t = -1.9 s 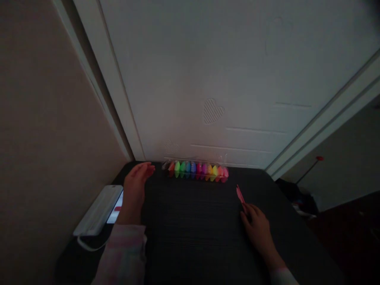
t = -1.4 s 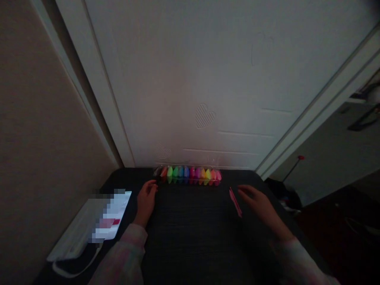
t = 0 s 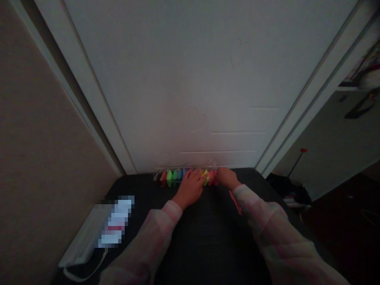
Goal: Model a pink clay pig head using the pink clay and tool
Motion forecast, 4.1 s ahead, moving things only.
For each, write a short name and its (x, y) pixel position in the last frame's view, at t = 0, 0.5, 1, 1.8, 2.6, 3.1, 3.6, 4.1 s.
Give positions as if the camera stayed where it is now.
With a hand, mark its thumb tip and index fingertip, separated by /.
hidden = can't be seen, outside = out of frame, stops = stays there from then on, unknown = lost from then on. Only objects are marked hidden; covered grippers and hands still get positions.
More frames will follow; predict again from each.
pink clay packet: (216, 177) (215, 177) (215, 178) (218, 160) (198, 217) (190, 217) stops
left hand: (201, 186)/(208, 176) (211, 185)/(214, 176) (216, 183)/(213, 173) (217, 182)/(215, 171) (206, 226)/(204, 221) (195, 227)/(193, 227) (194, 225)/(194, 220) (194, 226)/(194, 218)

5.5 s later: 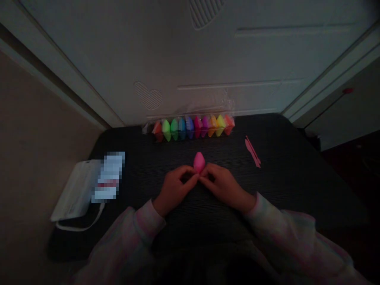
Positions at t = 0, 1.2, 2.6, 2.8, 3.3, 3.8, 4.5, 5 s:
left hand: (199, 177)/(198, 176) (196, 177)/(195, 181) (195, 178)/(194, 186) (193, 179)/(193, 186) (196, 177)/(195, 181) (195, 176)/(196, 177) (190, 173)/(191, 177) (192, 169)/(191, 172)

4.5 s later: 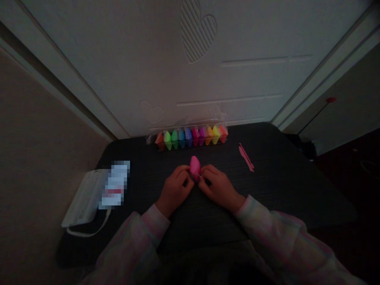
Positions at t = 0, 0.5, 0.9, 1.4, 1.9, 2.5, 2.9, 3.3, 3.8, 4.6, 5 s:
pink clay packet: (195, 167) (194, 166) (193, 169) (198, 179) (196, 182) (198, 175) (198, 175) (197, 176) (199, 174) stops
left hand: (189, 179)/(190, 182) (191, 175)/(191, 178) (189, 175)/(187, 173) (190, 181)/(193, 181) (190, 180)/(194, 180) (189, 175)/(189, 176) (189, 174)/(191, 175) (188, 173)/(190, 175) (188, 175)/(191, 172) (189, 179)/(190, 177) (189, 178)/(190, 177)
right hand: (201, 180)/(199, 182) (198, 181)/(197, 182) (197, 185)/(195, 176) (204, 184)/(196, 173) (199, 188)/(195, 179) (201, 182)/(198, 173) (200, 183)/(198, 172) (199, 184)/(194, 169) (198, 182)/(196, 167) stops

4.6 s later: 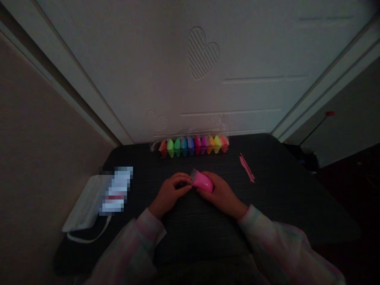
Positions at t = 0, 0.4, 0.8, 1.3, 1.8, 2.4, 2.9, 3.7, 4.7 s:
pink clay packet: (202, 181) (202, 182) (201, 183) (200, 182) (201, 181) (196, 180) (191, 182) (190, 186) (192, 189)
left hand: (191, 187)/(192, 185) (190, 186)/(191, 186) (190, 186)/(190, 185) (189, 185)/(189, 184) (190, 186)/(190, 183) (195, 186)/(196, 179) (197, 188)/(196, 178) (195, 192)/(193, 180) (194, 195)/(197, 186)
right hand: (200, 191)/(199, 175) (199, 191)/(199, 176) (198, 193)/(197, 179) (197, 191)/(196, 176) (198, 189)/(198, 176) (195, 194)/(194, 174) (202, 184)/(201, 174) (202, 189)/(199, 188) (202, 187)/(199, 187)

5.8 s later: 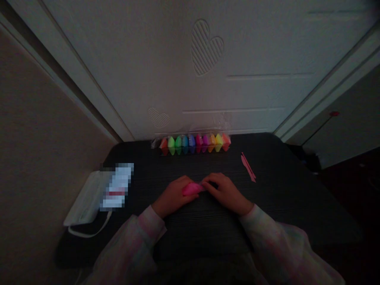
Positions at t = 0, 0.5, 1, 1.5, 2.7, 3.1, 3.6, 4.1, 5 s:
pink clay packet: (192, 188) (194, 172) (196, 175) (195, 178) (197, 181) (195, 181) (195, 185) (195, 194) (195, 182)
left hand: (198, 196)/(197, 188) (195, 176)/(198, 171) (196, 179)/(196, 170) (195, 181)/(196, 176) (193, 177)/(194, 182) (191, 176)/(195, 176) (196, 183)/(195, 181) (196, 190)/(193, 190) (199, 191)/(198, 183)
right hand: (203, 184)/(201, 187) (197, 177)/(194, 174) (197, 178)/(200, 178) (197, 180)/(198, 179) (198, 178)/(199, 180) (200, 178)/(199, 182) (197, 182)/(196, 182) (198, 189)/(205, 190) (203, 177)/(200, 165)

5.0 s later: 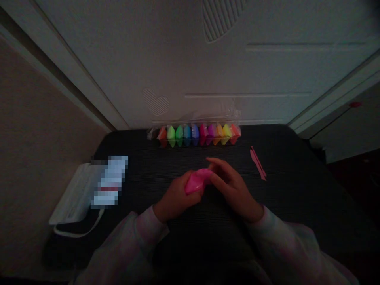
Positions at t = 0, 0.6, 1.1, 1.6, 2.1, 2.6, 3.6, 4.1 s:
pink clay packet: (198, 180) (201, 181) (196, 180) (199, 187) (200, 176) (196, 171) (197, 177) (199, 177)
left hand: (203, 191)/(201, 181) (201, 193)/(203, 182) (195, 187)/(195, 174) (195, 190)/(203, 184) (198, 177)/(198, 173) (197, 177)/(198, 175) (199, 186)/(197, 167) (201, 185)/(197, 169)
right hand: (209, 176)/(205, 162) (207, 176)/(205, 176) (209, 178)/(205, 161) (205, 204)/(197, 170) (199, 185)/(195, 165) (202, 191)/(194, 164) (205, 171)/(201, 169) (205, 176)/(200, 169)

